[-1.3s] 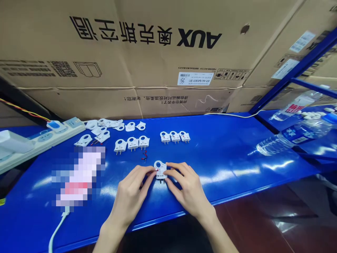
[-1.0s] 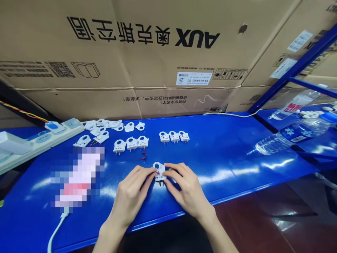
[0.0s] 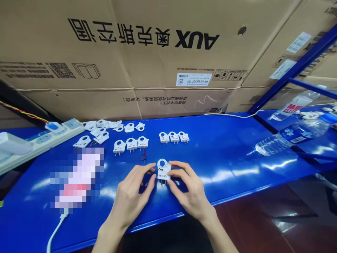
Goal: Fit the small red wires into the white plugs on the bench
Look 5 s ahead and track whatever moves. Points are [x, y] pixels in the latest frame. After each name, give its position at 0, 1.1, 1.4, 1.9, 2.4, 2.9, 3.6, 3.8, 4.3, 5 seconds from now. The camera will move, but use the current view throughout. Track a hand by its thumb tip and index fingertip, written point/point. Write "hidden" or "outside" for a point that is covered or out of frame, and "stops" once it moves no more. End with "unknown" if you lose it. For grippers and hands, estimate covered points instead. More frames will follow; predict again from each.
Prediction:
white two-pin plug: [164, 169] [154, 150] [152, 139] stops
white two-pin plug: [143, 143] [143, 143] [143, 143] [143, 143] [143, 143] [143, 143] [149, 153] [159, 168] stops
small red wire: [161, 169] [153, 150] [151, 140] hidden hidden hidden [152, 141] stops
small red wire: hidden hidden hidden hidden hidden hidden hidden hidden [140, 156] [152, 173]
left hand: [154, 176]/[156, 165] [149, 175]/[151, 165] [136, 172]/[134, 165] [135, 172]/[134, 165] [134, 172]/[134, 165] [134, 172]/[134, 165] [134, 171]/[134, 165] [131, 165]/[134, 158] [137, 159]/[141, 155] [150, 172]/[151, 176]
right hand: [171, 180]/[167, 175] [160, 157]/[158, 153] [157, 143]/[157, 141] [158, 144]/[155, 139] [158, 142]/[157, 141] [151, 146]/[148, 141] [154, 160]/[151, 158] [165, 174]/[161, 172] [165, 178]/[161, 174] [166, 178]/[161, 175]

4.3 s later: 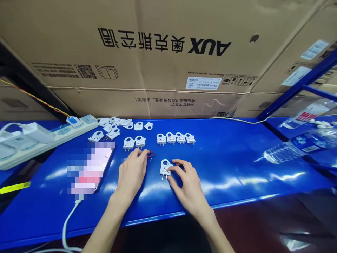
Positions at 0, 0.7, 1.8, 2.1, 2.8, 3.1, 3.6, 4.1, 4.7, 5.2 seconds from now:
white two-pin plug: [166, 167] [165, 167] [163, 169] [163, 168] [163, 158] [153, 141] stops
white two-pin plug: [140, 141] [140, 141] [140, 141] [140, 141] [140, 141] [140, 141] [140, 141] [140, 141] [156, 150] [162, 153]
small red wire: [148, 153] [160, 169] [159, 169] [159, 169] [161, 159] [151, 142] hidden hidden hidden hidden
left hand: [146, 155]/[149, 152] [158, 168]/[158, 171] [161, 169]/[157, 168] [160, 168]/[159, 167] [153, 167]/[152, 159] [156, 171]/[158, 168] [159, 176]/[160, 171] [149, 180]/[152, 176] [152, 181]/[152, 177] [151, 165]/[151, 159]
right hand: [171, 175]/[167, 171] [172, 175]/[167, 172] [171, 176]/[167, 173] [171, 176]/[167, 173] [170, 164]/[166, 161] [158, 145]/[156, 143] [154, 143]/[152, 138] [141, 145]/[141, 143] [158, 160]/[155, 155] [166, 163]/[162, 160]

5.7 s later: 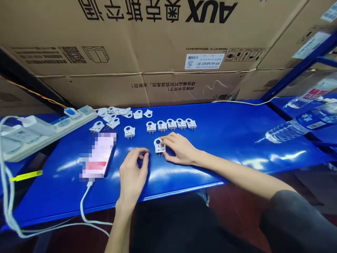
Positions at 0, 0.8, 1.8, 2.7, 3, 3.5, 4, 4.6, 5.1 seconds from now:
white two-pin plug: [160, 145] [159, 146] [156, 151] [155, 153] [156, 153] [156, 154] [155, 145] [141, 127] [141, 127]
small red wire: [148, 153] [150, 153] [149, 153] [154, 154] [154, 152] [154, 153] [153, 145] [139, 127] [139, 127]
right hand: [165, 152]/[161, 148] [164, 152]/[157, 144] [160, 156]/[153, 143] [161, 159]/[152, 145] [161, 158]/[152, 145] [161, 159]/[152, 146] [160, 152]/[153, 137] [141, 132]/[139, 121] [135, 135]/[130, 118]

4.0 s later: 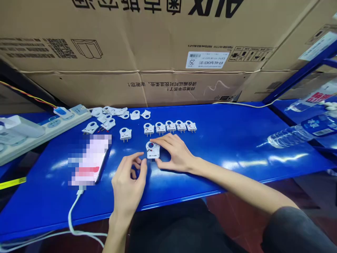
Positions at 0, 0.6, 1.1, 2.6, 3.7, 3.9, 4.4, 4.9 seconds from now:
white two-pin plug: [153, 150] [138, 129] stops
white two-pin plug: [125, 134] [125, 134] [125, 134] [167, 151] [162, 147] [161, 149] stops
small red wire: [150, 150] [136, 129] stops
left hand: [145, 159]/[144, 154] [148, 164]/[147, 156] [148, 163]/[146, 154] [153, 152]/[154, 148] [155, 155]/[157, 153] [155, 156]/[156, 153] stops
right hand: [157, 158]/[150, 142] [138, 135]/[136, 123] [131, 138]/[126, 120] [166, 168]/[159, 142] [162, 159]/[156, 142] [162, 161]/[157, 144] [162, 161]/[157, 143] [162, 165]/[158, 145]

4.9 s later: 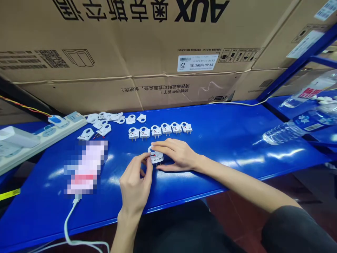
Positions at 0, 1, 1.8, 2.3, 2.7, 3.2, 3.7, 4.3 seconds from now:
white two-pin plug: [155, 155] [157, 155] [158, 154] [149, 143] [121, 134] stops
small red wire: [152, 154] [153, 154] [154, 154] [147, 143] [119, 134] stops
left hand: [150, 159]/[151, 154] [150, 160]/[153, 153] [151, 161]/[155, 155] [150, 165]/[152, 163] [151, 168]/[153, 164] [152, 171]/[153, 167] [153, 170]/[152, 159] [154, 170]/[149, 154]
right hand: [157, 168]/[152, 149] [157, 168]/[152, 148] [157, 168]/[153, 149] [147, 156]/[144, 138] [117, 144]/[117, 130] [139, 151]/[136, 135] [175, 165]/[175, 149] [170, 166]/[168, 149]

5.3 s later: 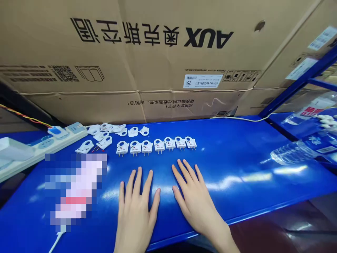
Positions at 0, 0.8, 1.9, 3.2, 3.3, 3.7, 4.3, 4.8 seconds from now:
left hand: [155, 192]/[152, 170] [153, 191]/[152, 169] [155, 191]/[152, 169] [148, 191]/[148, 172] [151, 193]/[148, 170] [152, 190]/[151, 168] [152, 197]/[154, 172] [164, 180]/[169, 176]
right hand: [173, 187]/[170, 166] [173, 186]/[169, 165] [174, 187]/[171, 165] [191, 179]/[180, 161] unknown

